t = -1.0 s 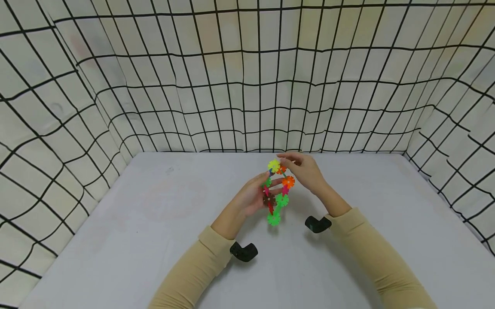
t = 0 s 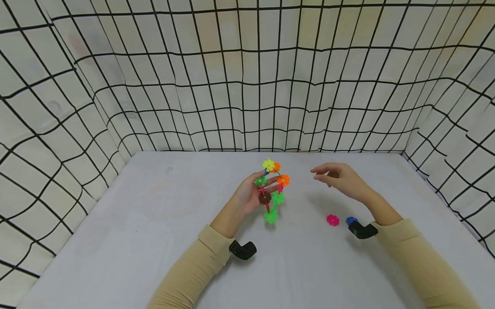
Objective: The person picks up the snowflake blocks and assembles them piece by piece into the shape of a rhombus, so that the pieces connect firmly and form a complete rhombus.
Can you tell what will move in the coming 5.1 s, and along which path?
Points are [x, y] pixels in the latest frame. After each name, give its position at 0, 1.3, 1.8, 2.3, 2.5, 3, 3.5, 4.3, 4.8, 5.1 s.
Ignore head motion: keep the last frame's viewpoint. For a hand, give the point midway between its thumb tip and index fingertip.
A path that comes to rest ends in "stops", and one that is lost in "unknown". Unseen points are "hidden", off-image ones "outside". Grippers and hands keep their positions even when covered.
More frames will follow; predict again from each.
multicolored snowflake block assembly: [273, 191] [274, 194] [274, 196] [276, 198] [276, 199] [277, 204] [277, 203] [275, 209] stops
pink snowflake block: [333, 221] [334, 220] [332, 210] [317, 178] [307, 169] [289, 170] [288, 171] [281, 176] [277, 178] [277, 179]
left hand: [258, 172] [260, 174] [260, 175] [263, 177] [264, 178] [263, 180] [261, 181] [263, 182] [259, 183] [258, 184]
right hand: [304, 175] [322, 221] [322, 208] [310, 177] [299, 167] [281, 168] [280, 170] [274, 176] stops

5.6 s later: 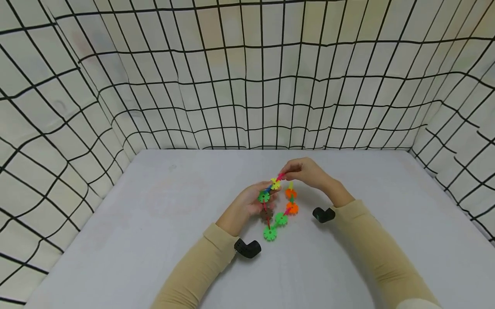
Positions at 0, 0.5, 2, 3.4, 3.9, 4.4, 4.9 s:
pink snowflake block: [280, 178] [277, 176] [267, 174] stops
blue snowflake block: hidden hidden [357, 222] [298, 166] [278, 167] [272, 167] [270, 169]
right hand: [273, 175] [297, 181] [345, 223] [284, 164] [266, 164] [259, 163] [258, 164]

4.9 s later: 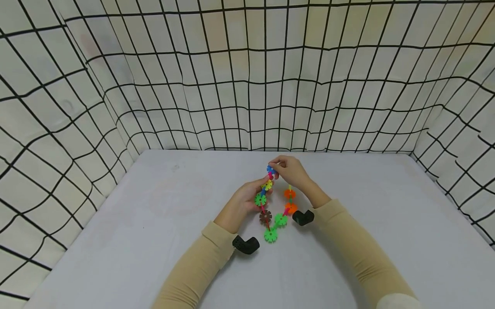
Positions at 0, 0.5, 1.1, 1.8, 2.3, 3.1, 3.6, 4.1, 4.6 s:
right hand: [260, 165] [262, 164] [280, 187] [271, 184] [267, 181] stops

